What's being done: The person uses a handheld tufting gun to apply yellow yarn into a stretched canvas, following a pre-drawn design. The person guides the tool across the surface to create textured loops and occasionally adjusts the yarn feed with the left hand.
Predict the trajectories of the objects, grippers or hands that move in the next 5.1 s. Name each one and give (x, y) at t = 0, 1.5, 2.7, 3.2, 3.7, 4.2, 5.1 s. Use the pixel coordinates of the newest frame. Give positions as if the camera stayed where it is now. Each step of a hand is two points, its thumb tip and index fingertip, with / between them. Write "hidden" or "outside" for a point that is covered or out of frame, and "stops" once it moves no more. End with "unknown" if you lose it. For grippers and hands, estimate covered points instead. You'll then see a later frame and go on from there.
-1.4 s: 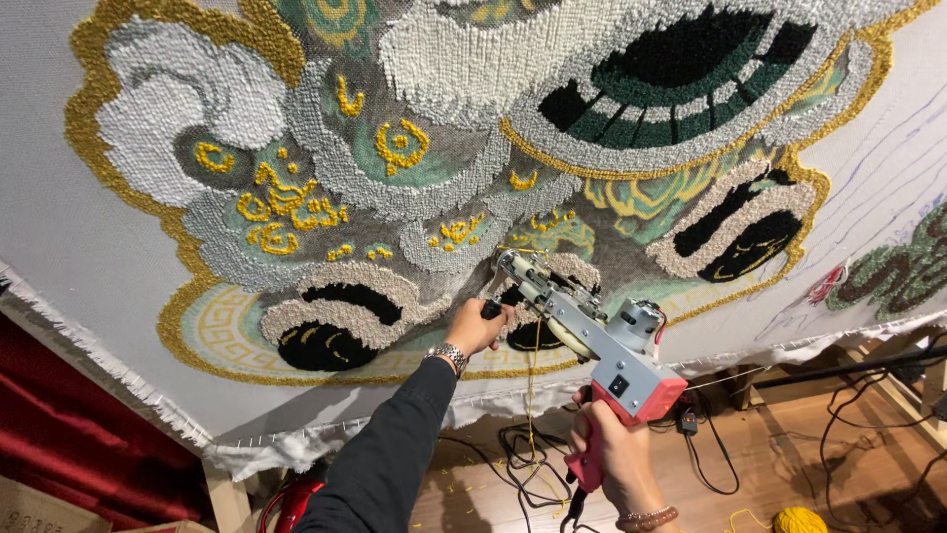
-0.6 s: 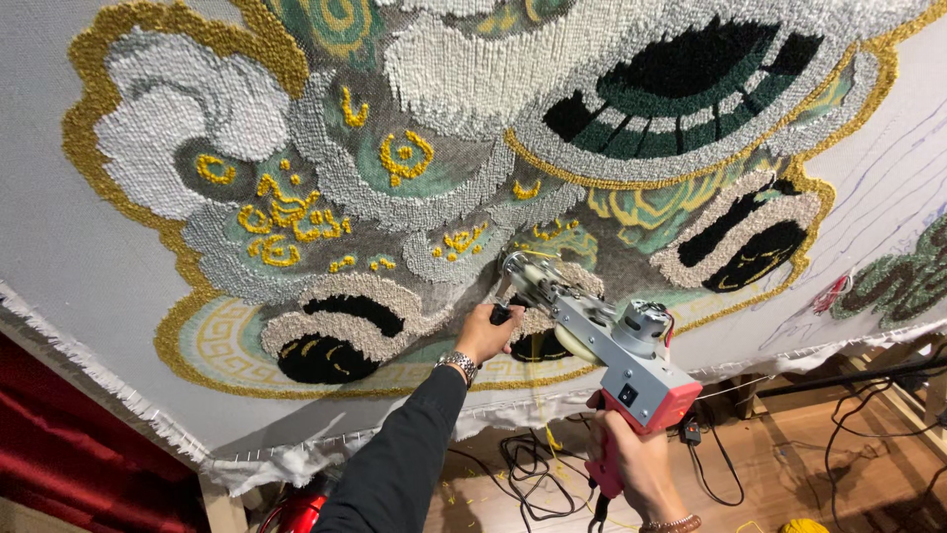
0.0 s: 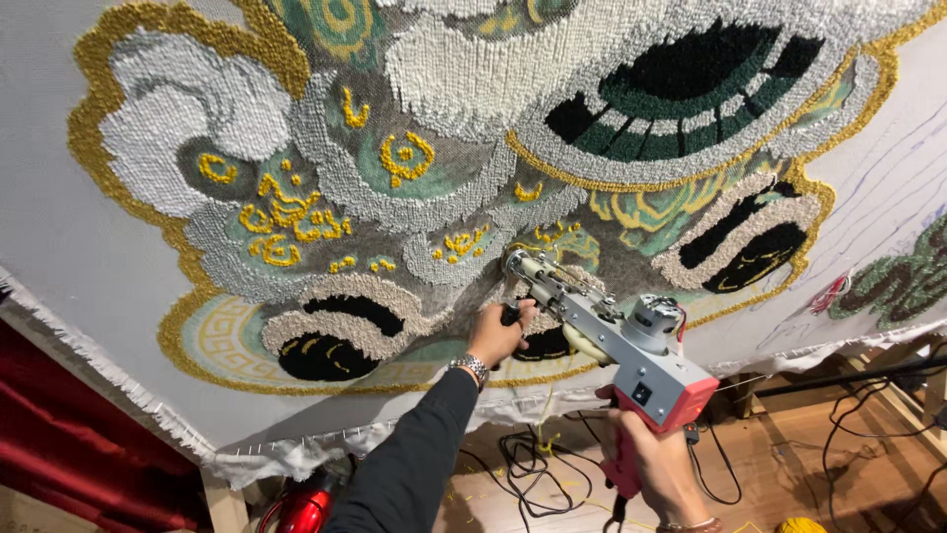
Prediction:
pink and silver tufting gun: (624, 355) (663, 365) (618, 357) (617, 359) (615, 352) (617, 351) (682, 360)
left hand: (534, 312)/(533, 307) (559, 347)/(558, 350) (528, 327)/(530, 330) (523, 323)/(519, 328) (521, 314)/(528, 312) (525, 312)/(531, 304) (570, 335)/(572, 333)
right hand: (617, 413)/(609, 403) (675, 430)/(641, 418) (604, 411)/(588, 399) (600, 407)/(588, 402) (600, 404)/(590, 402) (602, 406)/(594, 402) (696, 434)/(661, 413)

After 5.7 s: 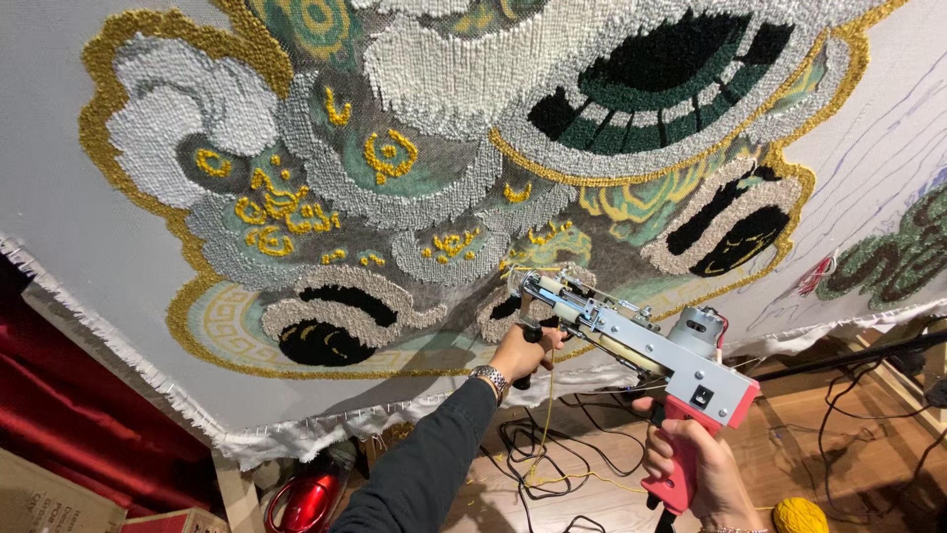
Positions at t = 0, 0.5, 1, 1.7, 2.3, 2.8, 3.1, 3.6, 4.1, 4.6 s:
pink and silver tufting gun: (663, 352) (652, 341) (608, 335) (630, 337) (697, 356) (711, 368) (711, 368) (697, 371) (693, 378) (690, 376)
left hand: (558, 334)/(562, 335) (553, 326)/(556, 325) (531, 306)/(528, 305) (543, 310)/(542, 300) (586, 337)/(586, 332) (502, 273)/(512, 274) (503, 268)/(507, 268) (523, 291)/(522, 289) (503, 267)/(505, 267) (513, 289)/(514, 285)
right hand: (670, 423)/(640, 406) (656, 408)/(627, 394) (604, 391)/(594, 386) (632, 398)/(615, 385) (709, 430)/(675, 410) (712, 442)/(678, 415) (710, 443)/(676, 415) (699, 451)/(666, 422) (692, 456)/(660, 426) (690, 455)/(658, 426)

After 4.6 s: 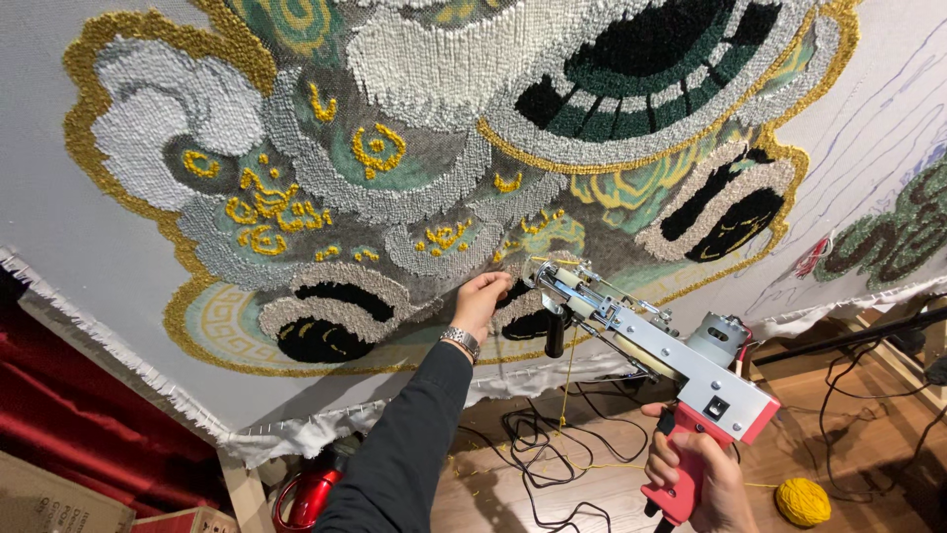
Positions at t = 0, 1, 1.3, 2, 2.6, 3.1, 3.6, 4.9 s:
pink and silver tufting gun: (679, 360) (656, 343) (650, 338) (608, 319) (602, 319) (608, 313) (614, 316) (688, 324)
left hand: (505, 281)/(507, 276) (559, 334)/(556, 339) (550, 332)/(549, 335) (525, 304)/(523, 303) (508, 291)/(499, 308) (514, 287)/(506, 304) (520, 293)/(521, 296) (582, 312)/(587, 320)
right hand: (680, 437)/(649, 410) (665, 415)/(631, 397) (657, 407)/(623, 390) (599, 376)/(579, 365) (585, 373)/(571, 369) (591, 371)/(575, 366) (596, 374)/(583, 368) (697, 392)/(677, 386)

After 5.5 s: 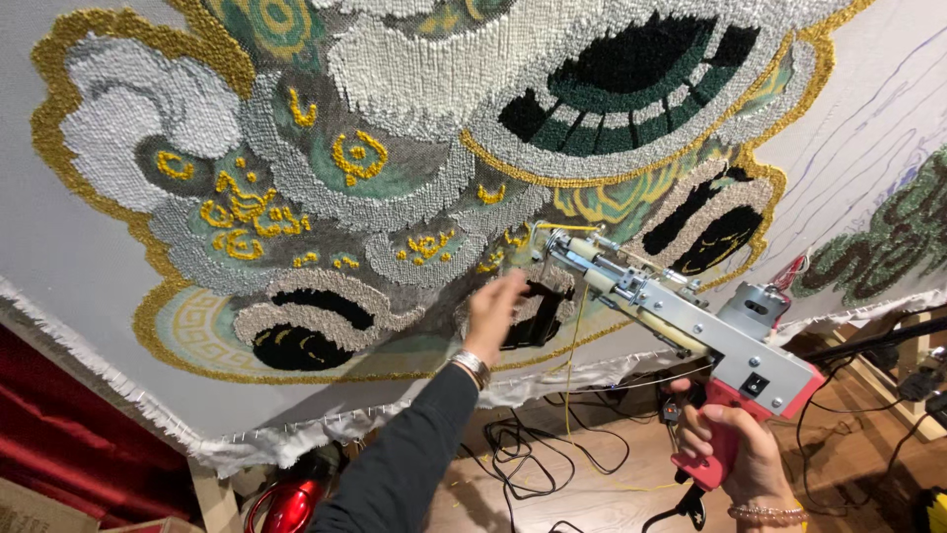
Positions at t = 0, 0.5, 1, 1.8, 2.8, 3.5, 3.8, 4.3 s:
pink and silver tufting gun: (707, 333) (716, 330) (702, 340) (686, 345) (663, 343) (639, 338) (636, 337) (620, 331)
left hand: (517, 282)/(525, 285) (480, 268)/(484, 269) (486, 271)/(491, 275) (491, 281)/(491, 283) (554, 329)/(557, 331) (533, 348)/(536, 351) (531, 344)/(534, 348) (514, 328)/(515, 327)
right hand: (712, 408)/(676, 386) (722, 406)/(690, 384) (709, 415)/(677, 392) (694, 418)/(664, 398) (676, 417)/(644, 399) (648, 411)/(620, 396) (645, 407)/(616, 392) (622, 397)/(595, 384)

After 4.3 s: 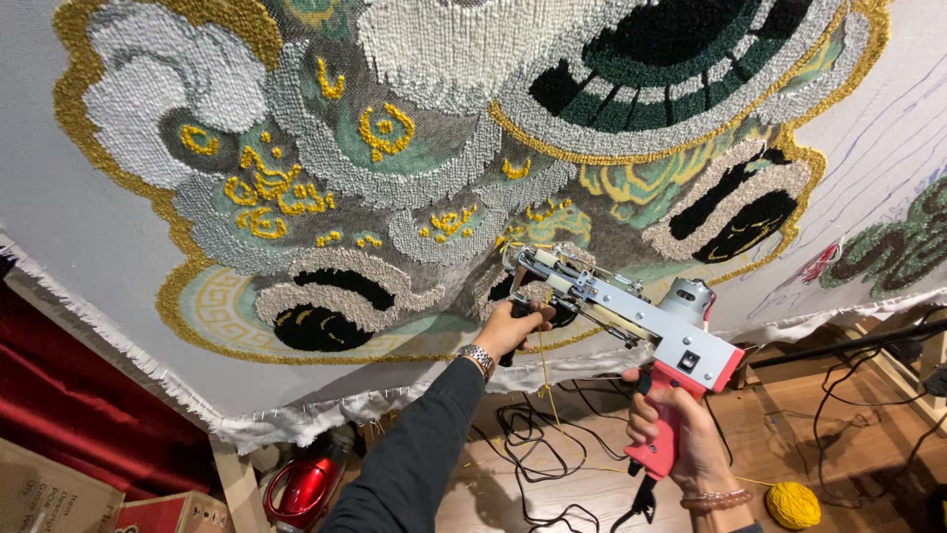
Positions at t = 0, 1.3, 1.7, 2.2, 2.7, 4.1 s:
pink and silver tufting gun: (654, 323) (604, 320) (601, 327) (602, 323) (615, 320) (614, 323)
left hand: (541, 315)/(542, 315) (519, 311)/(497, 297) (506, 292)/(490, 308) (501, 286)/(484, 302) (508, 287)/(492, 294) (524, 284)/(513, 301)
right hand: (657, 390)/(627, 377) (590, 377)/(580, 365) (574, 380)/(559, 369) (578, 372)/(566, 366) (593, 374)/(581, 367) (595, 381)/(586, 375)

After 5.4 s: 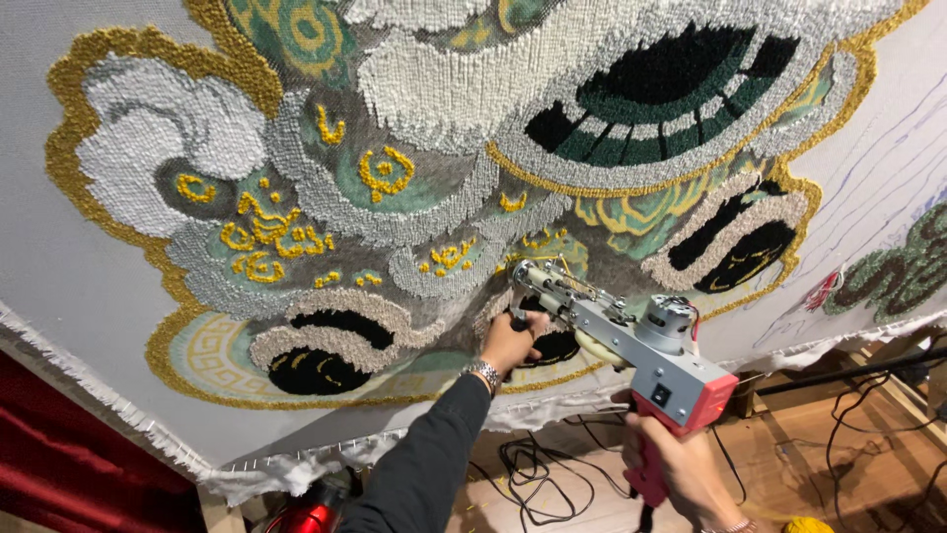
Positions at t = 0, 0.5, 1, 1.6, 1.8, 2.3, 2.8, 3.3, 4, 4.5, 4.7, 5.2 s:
pink and silver tufting gun: (638, 354) (714, 364) (692, 366) (661, 351) (635, 346) (627, 344) (635, 342) (631, 344) (624, 347) (598, 352) (608, 348) (612, 344)
left hand: (546, 318)/(541, 321) (600, 344)/(598, 353) (577, 349)/(584, 349) (555, 343)/(557, 348) (541, 333)/(541, 337) (529, 318)/(524, 335) (532, 318)/(529, 336) (535, 316)/(528, 333) (537, 310)/(521, 314) (515, 305)/(495, 309) stops
right hand: (635, 419)/(629, 415) (734, 439)/(705, 426) (706, 441)/(673, 423) (665, 419)/(635, 404) (632, 411)/(607, 397) (616, 405)/(599, 399) (624, 406)/(609, 399) (626, 409)/(609, 401) (616, 408)/(603, 396) (597, 403)/(600, 383) (596, 408)/(591, 402) (599, 404)/(591, 399)

